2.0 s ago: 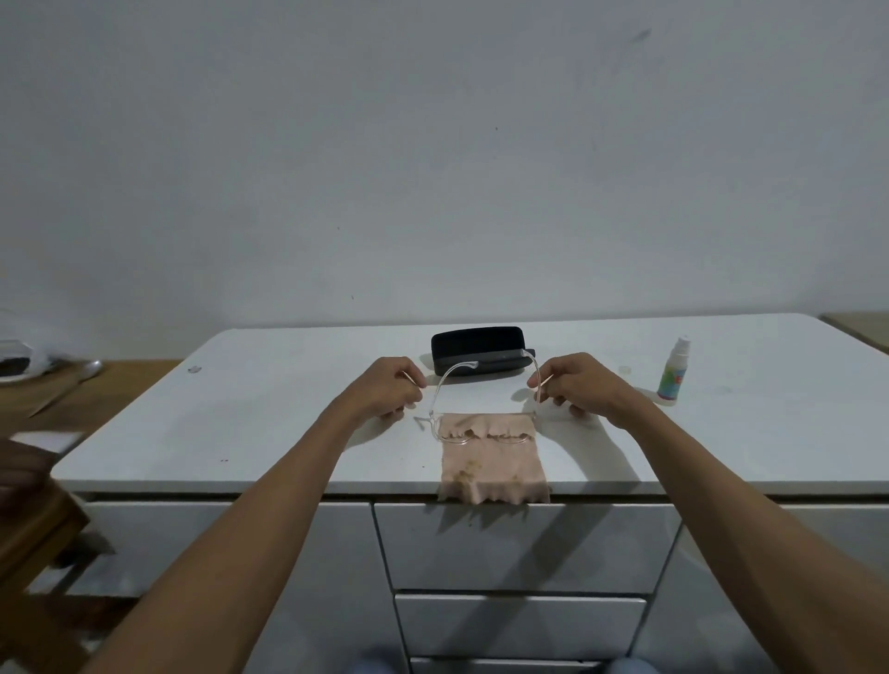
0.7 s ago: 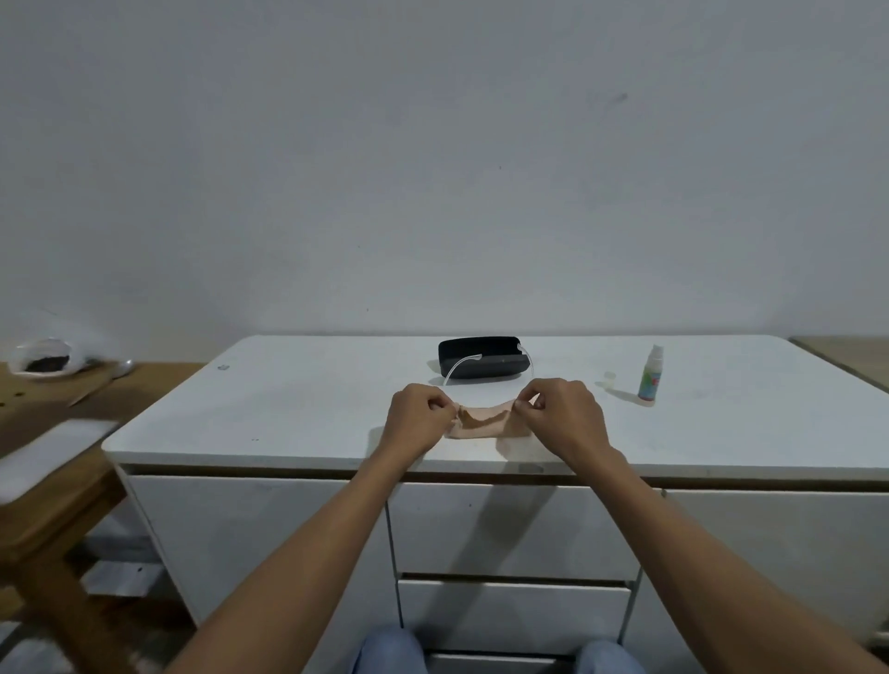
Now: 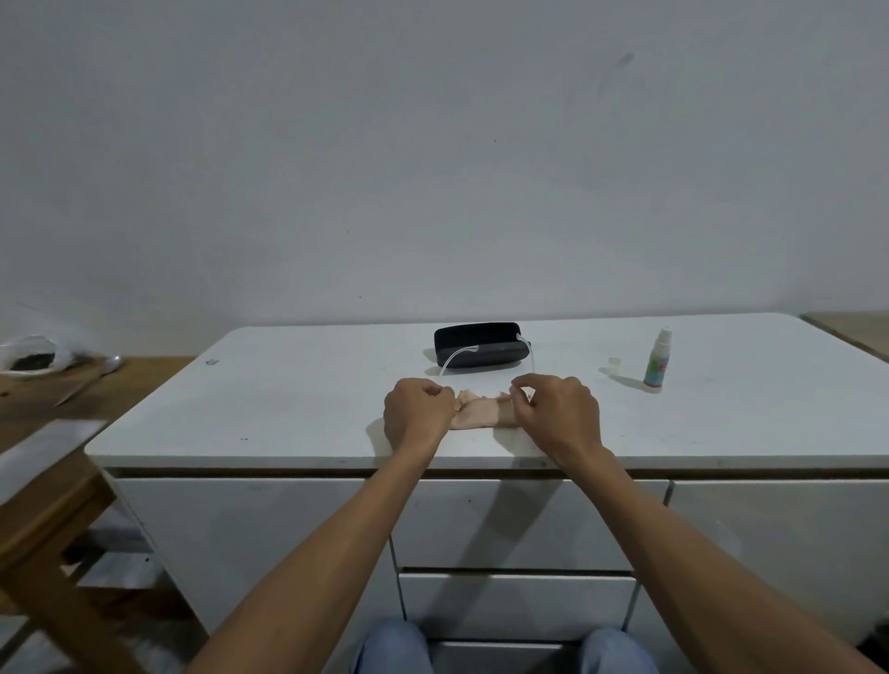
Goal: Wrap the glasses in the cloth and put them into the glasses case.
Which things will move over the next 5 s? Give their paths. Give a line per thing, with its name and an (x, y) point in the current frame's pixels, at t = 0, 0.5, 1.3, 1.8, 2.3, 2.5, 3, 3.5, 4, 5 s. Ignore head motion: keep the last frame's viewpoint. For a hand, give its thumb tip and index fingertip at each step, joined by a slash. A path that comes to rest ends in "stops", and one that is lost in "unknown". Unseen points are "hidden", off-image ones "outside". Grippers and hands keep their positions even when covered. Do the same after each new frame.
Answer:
clear-framed glasses: (486, 403) (489, 402) (485, 404) (488, 407) (488, 391) (483, 351) (478, 330) (483, 350) (480, 351) (479, 363)
peach cleaning cloth: (485, 411) (488, 413) (483, 415) (486, 417) (485, 399) (481, 359) (476, 335) (482, 355) (479, 358) (479, 368)
left hand: (443, 396)/(451, 409) (438, 387)/(449, 378) (471, 410)/(472, 385) (466, 428)/(473, 392) (464, 405)/(473, 372) (460, 367)/(466, 335) (458, 343)/(462, 318) (462, 366)/(467, 337) (461, 368)/(463, 341) (457, 374)/(461, 357)
right hand: (518, 386)/(514, 382) (532, 372)/(531, 365) (498, 417)/(496, 377) (505, 425)/(495, 385) (513, 403)/(500, 366) (510, 366)/(498, 331) (496, 342)/(489, 317) (503, 367)/(497, 341) (503, 365)/(494, 339) (514, 367)/(497, 350)

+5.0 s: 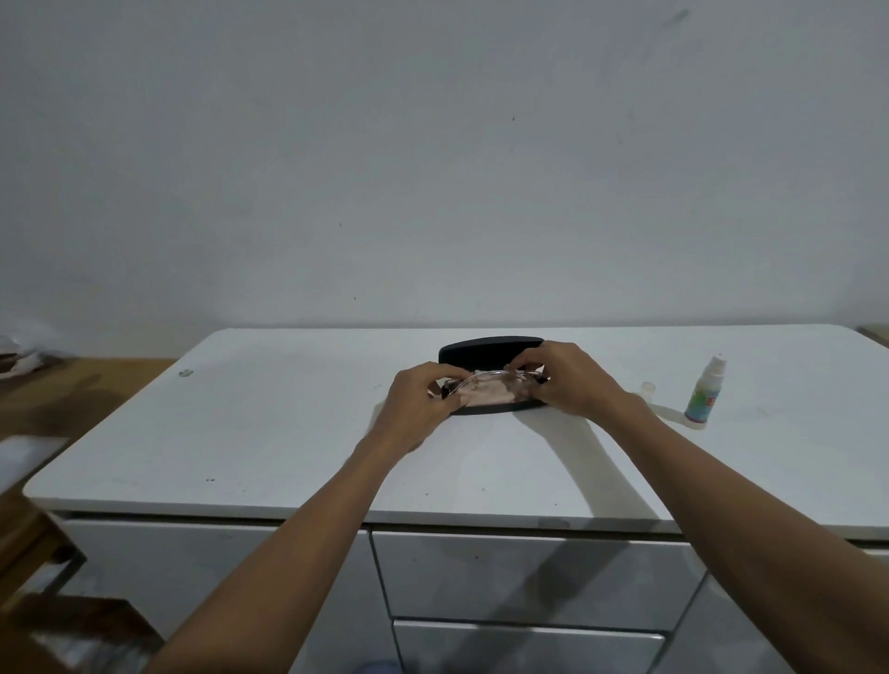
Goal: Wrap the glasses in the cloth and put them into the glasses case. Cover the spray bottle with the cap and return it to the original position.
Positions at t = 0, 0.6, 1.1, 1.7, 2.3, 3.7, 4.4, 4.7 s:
black glasses case: (492, 375) (492, 375) (494, 376) (494, 391) (492, 383) (481, 330) stops
small clear bottle cap: (647, 391) (647, 391) (647, 391) (647, 391) (647, 391) (647, 391) (671, 345) (716, 351)
left hand: (463, 399)/(469, 379) (463, 408)/(465, 399) (456, 338)/(462, 358) (449, 405)/(460, 379) (459, 403)/(457, 375) (613, 360)/(610, 339) (676, 353)/(673, 338) (714, 363)/(720, 343)
right hand: (530, 392)/(511, 370) (512, 394)/(522, 400) (522, 334)/(516, 350) (523, 401)/(526, 387) (523, 401)/(527, 381) (625, 291)/(628, 264) (687, 406)/(702, 386) (687, 402)/(703, 384)

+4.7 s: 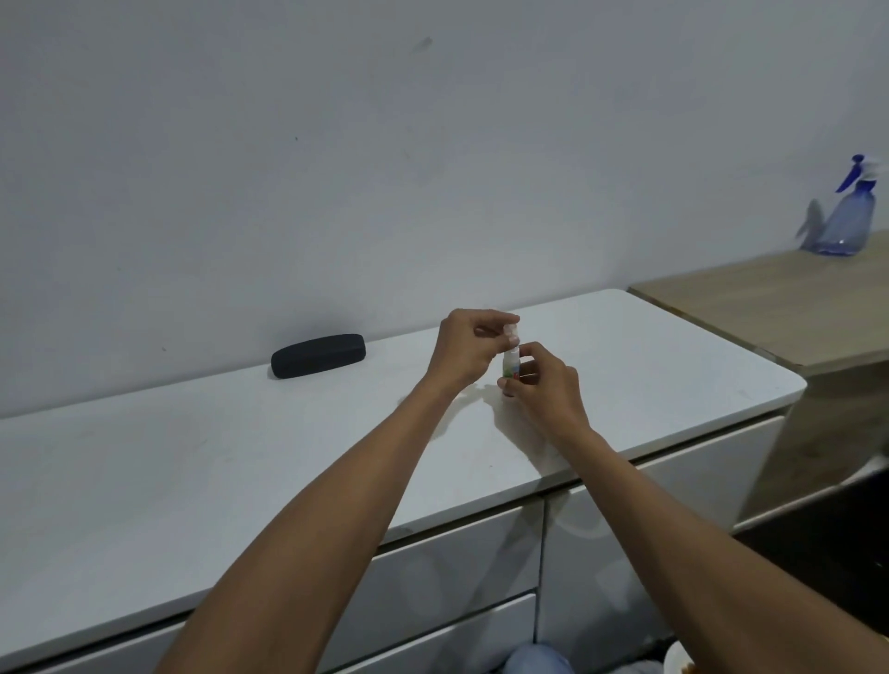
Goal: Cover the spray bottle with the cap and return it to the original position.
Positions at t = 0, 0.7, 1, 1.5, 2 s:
small spray bottle with colorful label: (511, 361) (478, 350) (417, 335) (366, 317) (366, 322)
small clear bottle cap: (511, 332) (480, 324) (418, 310) (366, 293) (367, 300)
left hand: (512, 342)/(514, 324) (425, 369)/(409, 352) (353, 398)/(323, 383) (355, 396)/(317, 373) (354, 395)/(318, 372)
right hand: (501, 381)/(511, 362) (474, 369)/(478, 354) (415, 354)/(419, 340) (363, 333)/(371, 316) (365, 331)/(374, 313)

